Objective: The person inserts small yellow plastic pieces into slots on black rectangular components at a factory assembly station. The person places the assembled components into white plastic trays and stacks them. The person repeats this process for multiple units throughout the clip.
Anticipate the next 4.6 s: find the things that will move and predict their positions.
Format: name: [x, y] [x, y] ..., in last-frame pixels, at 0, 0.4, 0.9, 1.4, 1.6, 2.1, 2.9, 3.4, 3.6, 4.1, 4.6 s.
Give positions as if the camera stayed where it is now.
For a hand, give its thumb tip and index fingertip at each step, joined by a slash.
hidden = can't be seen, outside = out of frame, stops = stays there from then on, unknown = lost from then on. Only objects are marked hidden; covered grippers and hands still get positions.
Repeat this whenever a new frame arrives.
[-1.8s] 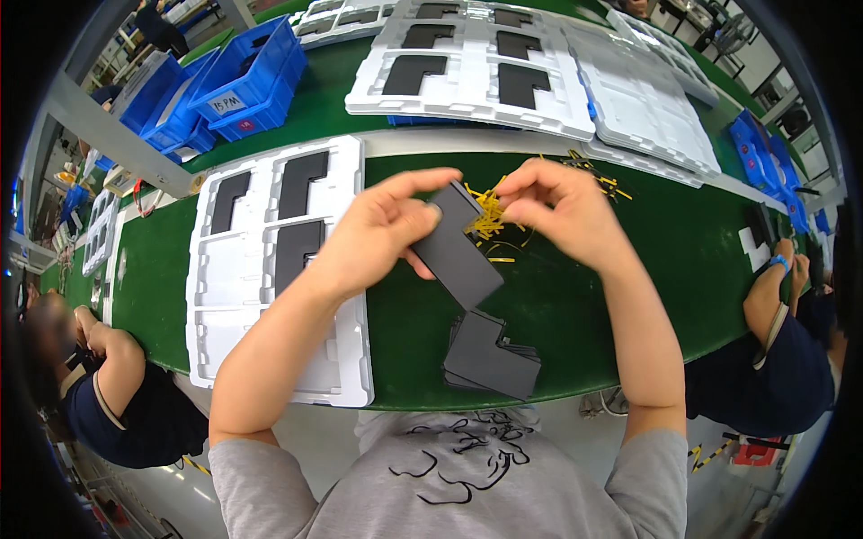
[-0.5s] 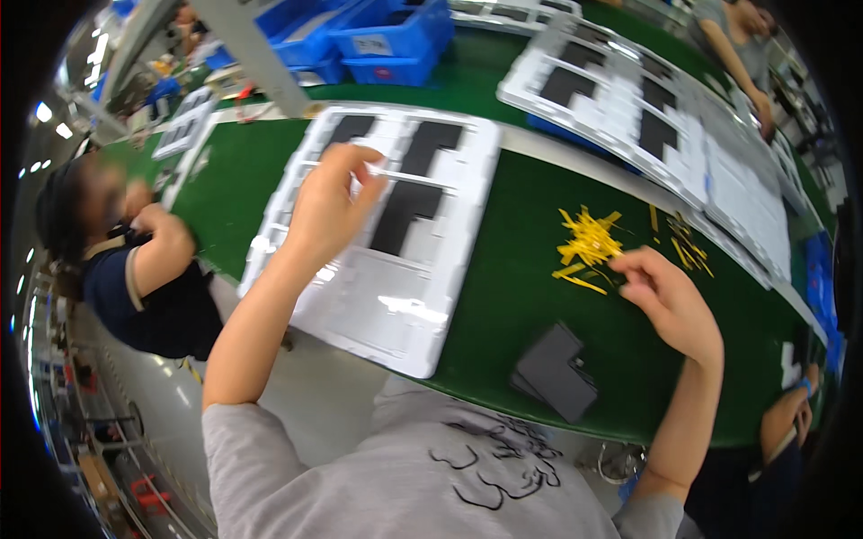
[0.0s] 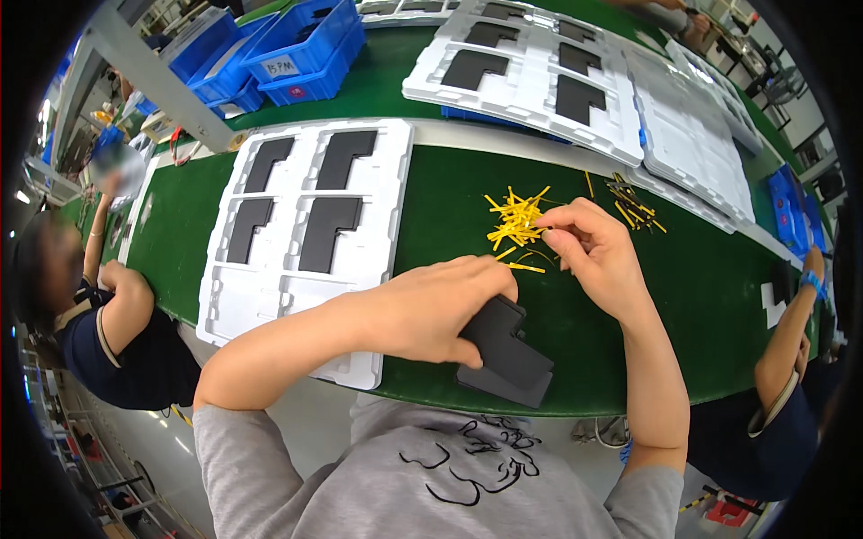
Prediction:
black L-shaped component: [506, 348] [500, 256] [501, 260] [499, 261] [499, 261] [494, 263] [447, 215] [225, 292] [238, 297] [230, 302] [230, 302]
thin yellow-backed strip: hidden hidden hidden hidden hidden hidden hidden hidden hidden [526, 248] [510, 263]
left hand: [480, 356]/[503, 301] [498, 250]/[494, 233] [502, 254]/[495, 235] [502, 256]/[494, 237] [499, 257]/[493, 236] [492, 240]/[499, 198] [424, 189]/[432, 137] [218, 266]/[216, 259] [226, 278]/[219, 268] [400, 269]/[405, 254] [492, 265]/[489, 260]
right hand: [546, 237]/[543, 227] [535, 232]/[534, 225] [522, 237]/[522, 228] [522, 235]/[524, 233] [520, 235]/[521, 238] [528, 227]/[515, 227] [588, 244]/[591, 231] [594, 223]/[586, 211] [586, 222]/[573, 213] [532, 256]/[524, 238] [526, 262]/[526, 255]

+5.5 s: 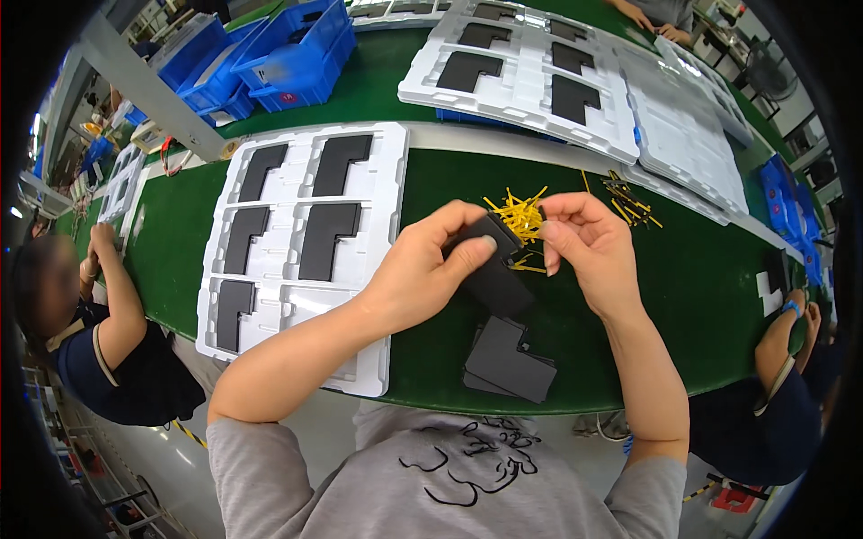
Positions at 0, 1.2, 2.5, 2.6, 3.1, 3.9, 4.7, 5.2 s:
black L-shaped component: [491, 269] [500, 264] [472, 260] [434, 233] [308, 343] [323, 321] [320, 310] [318, 302]
thin yellow-backed strip: [542, 214] [509, 226] hidden hidden hidden hidden hidden hidden
left hand: [490, 253]/[489, 239] [498, 254]/[489, 237] [464, 219]/[473, 182] [412, 222]/[434, 158] [301, 312]/[299, 301] [337, 316]/[325, 277] [417, 343]/[434, 269] [489, 260]/[496, 244]
right hand: [543, 229]/[537, 213] [517, 235]/[516, 232] [535, 225]/[538, 222] [593, 203]/[596, 197] [610, 204]/[616, 202] [604, 222]/[602, 215] [604, 232]/[607, 225] [539, 256]/[533, 232]

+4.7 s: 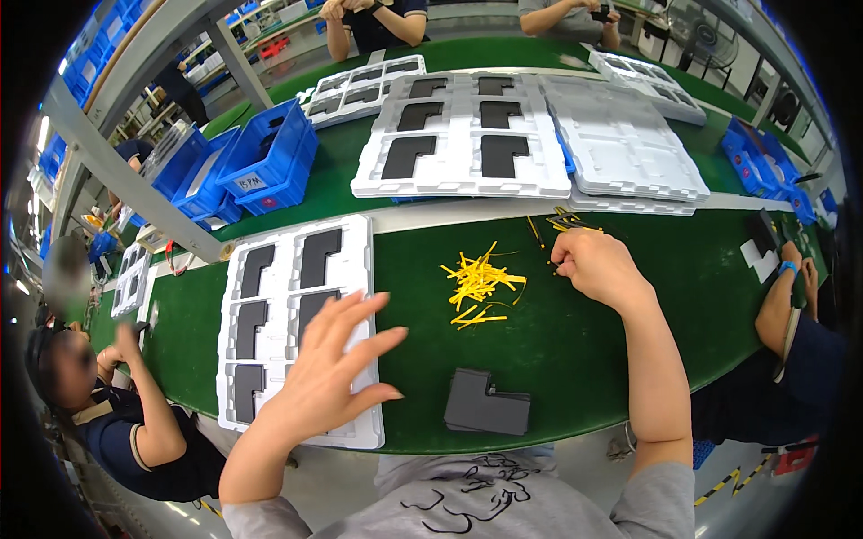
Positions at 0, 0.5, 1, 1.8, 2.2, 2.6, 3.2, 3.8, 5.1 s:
black L-shaped component: [481, 407] [481, 407] [481, 407] [481, 407] [483, 406] [486, 397] [468, 316] stops
thin yellow-backed strip: hidden [469, 293] [466, 317] [466, 314] [486, 273] [494, 266] [489, 268] [468, 285] hidden
left hand: [399, 399]/[399, 335] [453, 319]/[455, 303] [453, 323]/[453, 317] [446, 317]/[442, 313] [452, 438]/[477, 363] [461, 417]/[486, 360] [461, 306]/[455, 290] [461, 318]/[453, 302] [466, 309]/[451, 294]
right hand: [562, 265]/[564, 258] [495, 305]/[484, 286] [481, 320]/[483, 312] [482, 310]/[482, 304] [493, 281]/[482, 269] [505, 276]/[496, 268] [494, 277]/[488, 269] [477, 292]/[471, 284] [481, 281]/[480, 278]

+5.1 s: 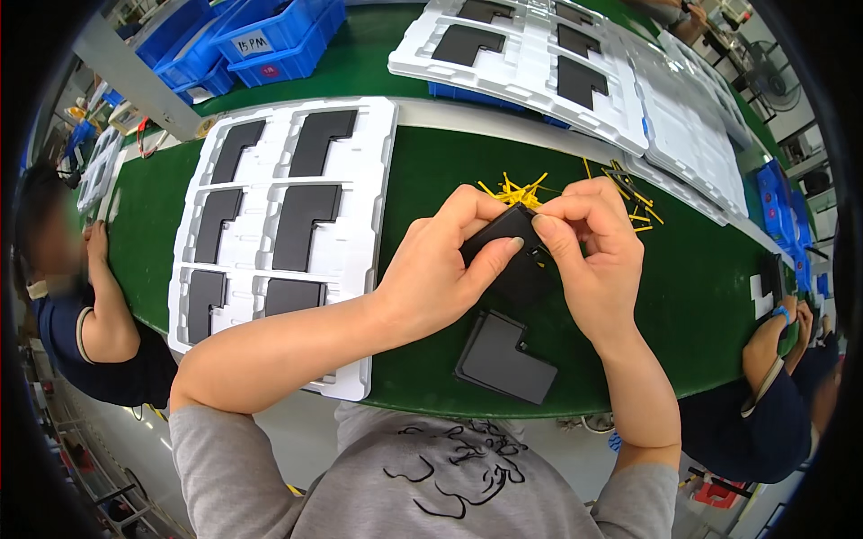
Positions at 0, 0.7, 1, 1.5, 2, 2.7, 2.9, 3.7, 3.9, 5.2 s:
black L-shaped component: [512, 253] [511, 255] [512, 255] [511, 262] [513, 262] [508, 262] [508, 259] [512, 265] [502, 253] [496, 238]
left hand: [510, 247]/[496, 223] [506, 248]/[499, 223] [509, 250]/[500, 225] [513, 247]/[506, 225] [514, 245]/[512, 213] [506, 247]/[510, 199] [506, 247]/[505, 204] [507, 249]/[517, 194] [496, 223]/[496, 178] [486, 236]/[489, 171]
right hand: [541, 218]/[542, 214] [534, 223]/[534, 221] [532, 221]/[532, 223] [533, 221]/[533, 232] [547, 205]/[534, 228] [537, 216]/[535, 229] [538, 218]/[537, 229] [534, 215]/[533, 231] [544, 215]/[517, 207] [687, 184]/[691, 171]

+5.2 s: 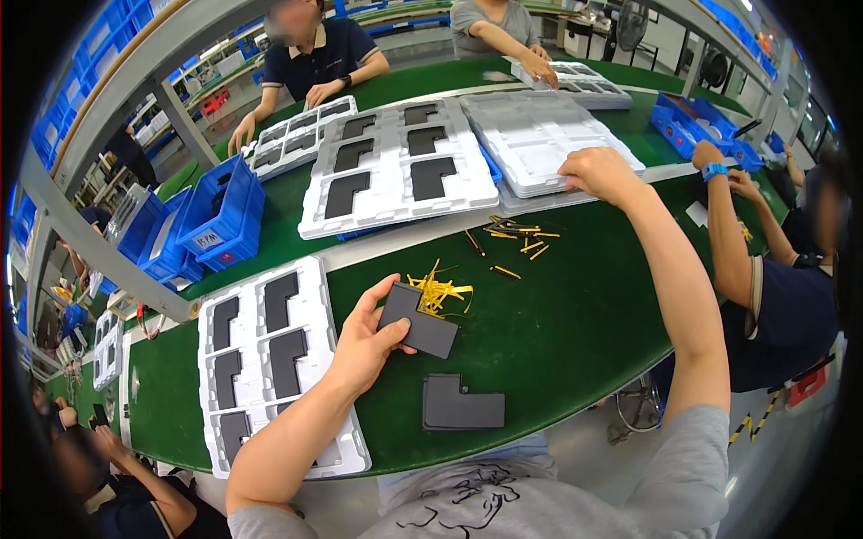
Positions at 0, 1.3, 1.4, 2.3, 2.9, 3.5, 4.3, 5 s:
black L-shaped component: [415, 322] [421, 324] [418, 325] [266, 327] [199, 423] [203, 355] [216, 320] [232, 307]
white plastic tray: [546, 137] [544, 131] [544, 130] [323, 228] [262, 386] [274, 373] stops
left hand: [409, 324]/[397, 277] [413, 324]/[400, 283] [413, 322]/[405, 295] [250, 297]/[260, 289] [185, 410]/[193, 403] [200, 334]/[198, 332] [238, 338]/[215, 317] [245, 327]/[230, 306]
right hand: [569, 187]/[567, 174] [581, 166]/[574, 157] [578, 166]/[573, 153] [401, 351]/[370, 350] [462, 309]/[449, 279] [463, 314]/[445, 295] [466, 308]/[453, 294] [482, 297]/[470, 292]

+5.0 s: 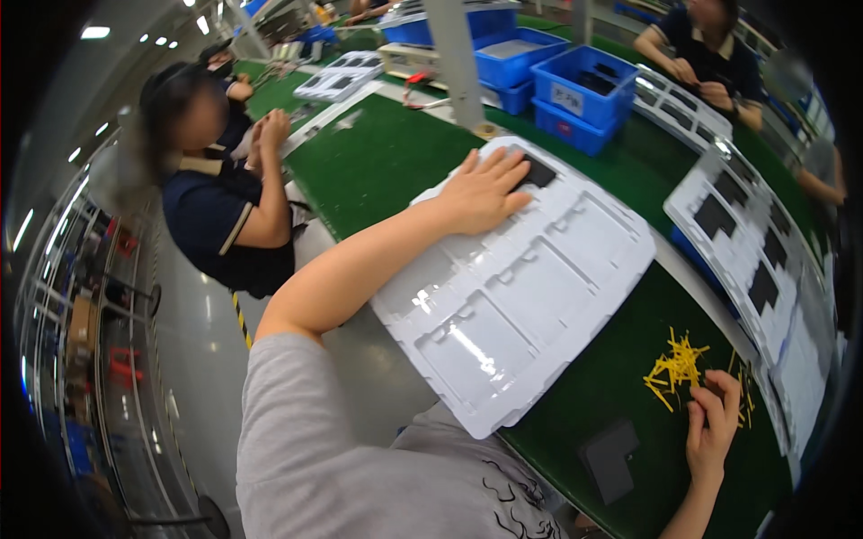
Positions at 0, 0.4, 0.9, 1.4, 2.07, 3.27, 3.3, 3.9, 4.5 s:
black L-shaped component: [530, 172] [541, 170] [518, 164] [505, 166] [528, 180] stops
thin yellow-backed strip: hidden hidden hidden hidden [710, 394] [665, 381] [665, 381] [654, 385] [700, 372]
left hand: [516, 197]/[515, 165] [531, 192]/[533, 161] [505, 185]/[507, 156] [494, 173]/[498, 140] [639, 368]/[658, 369] [640, 375]/[655, 372] [640, 375]/[657, 371] [637, 374]/[642, 373] [584, 456]/[635, 422]
right hand: [691, 403]/[694, 391] [694, 406]/[696, 395] [685, 400]/[694, 389] [713, 381]/[721, 375] [711, 402]/[719, 401] [684, 395]/[688, 386] [676, 396]/[681, 387] [662, 395]/[670, 389] [697, 380]/[700, 368]

